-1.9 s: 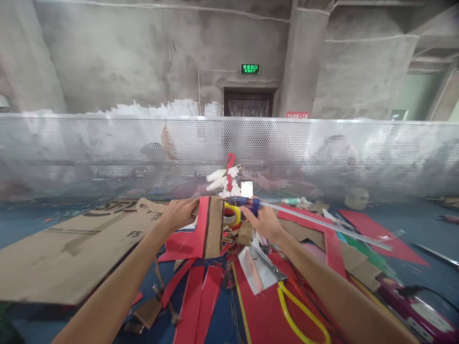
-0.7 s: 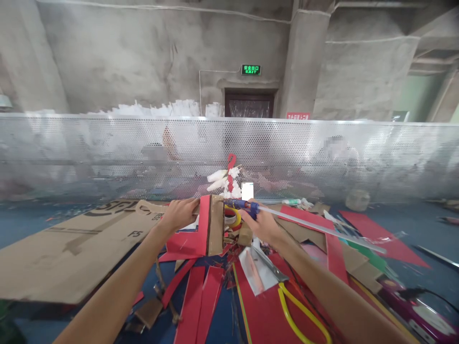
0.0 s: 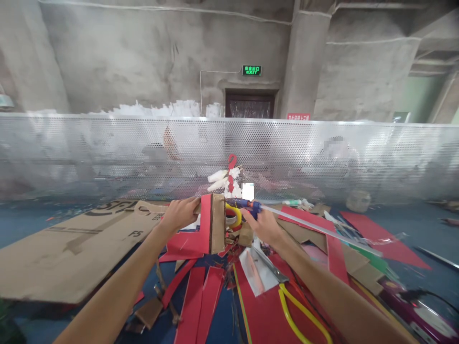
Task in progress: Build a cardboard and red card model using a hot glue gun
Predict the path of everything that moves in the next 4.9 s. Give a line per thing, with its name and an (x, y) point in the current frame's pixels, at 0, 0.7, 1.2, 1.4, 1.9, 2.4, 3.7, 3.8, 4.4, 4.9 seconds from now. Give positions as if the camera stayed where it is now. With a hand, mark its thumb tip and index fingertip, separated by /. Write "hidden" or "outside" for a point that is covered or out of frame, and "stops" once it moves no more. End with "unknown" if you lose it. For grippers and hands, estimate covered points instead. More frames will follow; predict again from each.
cardboard and red card model: (209, 223) (207, 217) (208, 217) (206, 216) (204, 212) (204, 211) (200, 206) stops
left hand: (193, 210)/(200, 203) (191, 208)/(198, 198) (192, 208)/(198, 199) (192, 207)/(197, 198) (191, 205)/(194, 196) (191, 205)/(193, 196) (186, 201)/(188, 195) (186, 202)/(188, 195) (185, 201)/(187, 195) (182, 201)/(185, 196)
right hand: (241, 210)/(242, 213) (239, 213)/(241, 216) (238, 214)/(240, 216) (238, 213)/(240, 216) (238, 214)/(241, 218) (239, 213)/(240, 215) (240, 213)/(241, 217) stops

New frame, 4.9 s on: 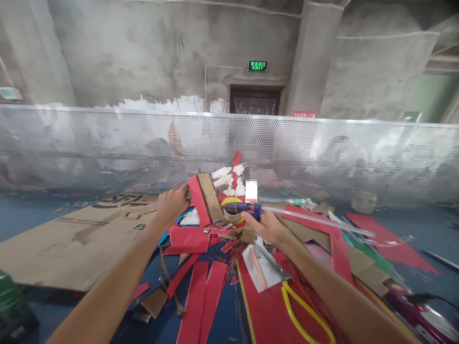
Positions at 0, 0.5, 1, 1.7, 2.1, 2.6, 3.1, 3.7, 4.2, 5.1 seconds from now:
cardboard and red card model: (202, 201) (201, 200) (200, 199) (200, 199) (199, 198) (202, 202) (218, 217) (220, 220) (209, 208) (216, 219)
blue hot glue gun: (249, 208) (244, 214) (245, 211) (244, 213) (246, 211) (245, 212) (253, 203) (258, 198) (250, 206) (254, 202)
left hand: (187, 196)/(189, 191) (186, 197)/(189, 192) (185, 196)/(187, 190) (184, 196)/(187, 191) (184, 197)/(187, 191) (188, 197)/(190, 192) (200, 207)/(208, 197) (203, 208)/(211, 199) (195, 202)/(199, 193) (200, 206)/(207, 198)
right hand: (243, 212)/(243, 216) (238, 218)/(240, 221) (240, 216)/(238, 218) (238, 218)/(239, 220) (240, 217)/(242, 223) (240, 217)/(243, 220) (246, 206)/(246, 210) (250, 201)/(252, 208) (244, 210)/(245, 215) (246, 205)/(247, 208)

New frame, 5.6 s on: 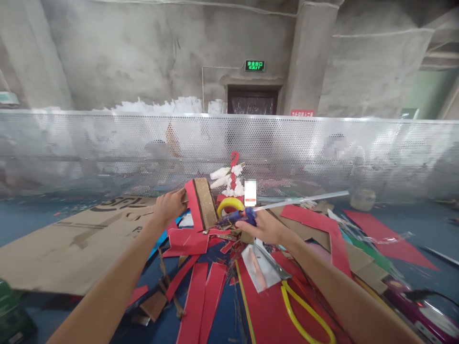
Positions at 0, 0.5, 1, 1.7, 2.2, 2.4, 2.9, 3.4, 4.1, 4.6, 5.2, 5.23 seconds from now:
cardboard and red card model: (198, 204) (205, 210) (202, 206) (199, 201) (202, 204) (202, 203) (202, 203) (204, 204) (217, 217) (224, 222) stops
blue hot glue gun: (242, 217) (244, 211) (244, 214) (265, 206) (258, 232) (261, 245) (261, 240) stops
red card strip: (193, 303) (193, 303) (193, 303) (193, 303) (193, 303) (193, 303) (192, 308) (202, 266) (249, 216) (241, 223) stops
left hand: (186, 200)/(188, 194) (191, 204)/(194, 196) (189, 202)/(192, 195) (187, 199)/(188, 194) (189, 201)/(189, 196) (189, 201)/(189, 196) (189, 201)/(189, 194) (191, 203)/(192, 195) (200, 208)/(206, 200) (207, 210)/(213, 202) stops
right hand: (237, 223)/(235, 223) (239, 217)/(237, 217) (240, 219)/(242, 227) (258, 218)/(270, 223) (253, 242)/(265, 243) (251, 241)/(259, 238) outside/(183, 313) (202, 268)/(202, 268) (241, 205)/(241, 195) (238, 210)/(235, 199) stops

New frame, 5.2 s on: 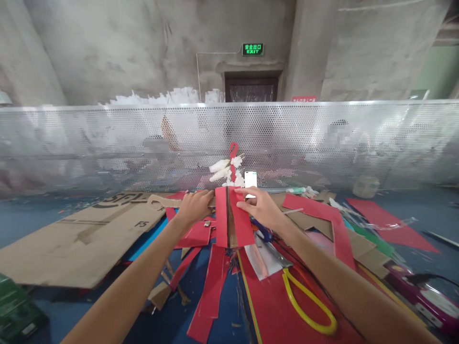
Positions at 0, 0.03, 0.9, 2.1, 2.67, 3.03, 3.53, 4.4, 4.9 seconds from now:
cardboard and red card model: (225, 217) (225, 217) (224, 213) (212, 205) (214, 204) (215, 204) (218, 216) (218, 209) (218, 206)
red card strip: (242, 217) (242, 217) (236, 213) (218, 204) (220, 204) (221, 203) (228, 218) hidden hidden
left hand: (208, 204)/(214, 196) (209, 204)/(214, 196) (207, 201)/(214, 191) (204, 198)/(204, 197) (205, 197)/(204, 200) (204, 198)/(204, 200) (208, 203)/(212, 196) unknown
right hand: (237, 203)/(232, 192) (237, 203)/(232, 192) (234, 206)/(230, 193) (224, 243)/(210, 211) (223, 241)/(211, 228) (224, 237)/(215, 235) (226, 238)/(216, 206) (237, 245)/(213, 243) (236, 211)/(233, 210)

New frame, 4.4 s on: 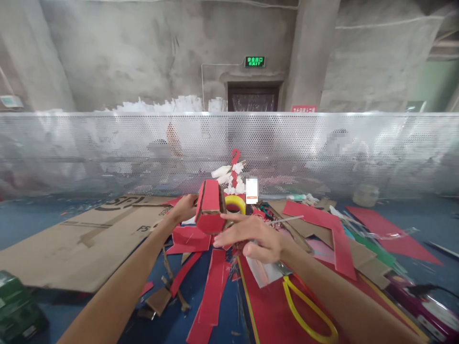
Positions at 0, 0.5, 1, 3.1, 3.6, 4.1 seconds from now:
cardboard and red card model: (220, 214) (220, 211) (222, 219) (207, 210) (212, 212) (219, 220)
blue hot glue gun: hidden hidden hidden (265, 202) (263, 196) (250, 198)
right hand: (239, 249)/(215, 247) (237, 216)/(235, 216) (237, 213)/(238, 217) (260, 213)/(264, 213) (256, 198)/(258, 209) (245, 203)/(246, 205)

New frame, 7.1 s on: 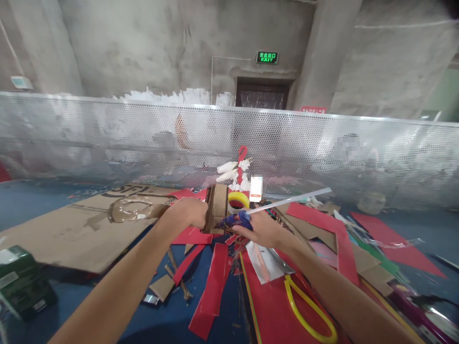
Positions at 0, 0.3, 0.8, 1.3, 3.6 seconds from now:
blue hot glue gun: (239, 220) (240, 221) (236, 223) (242, 219) (255, 198)
right hand: (233, 227)/(243, 228) (234, 228)/(237, 226) (232, 231)/(240, 228) (236, 226)/(239, 221) (251, 202)/(253, 202)

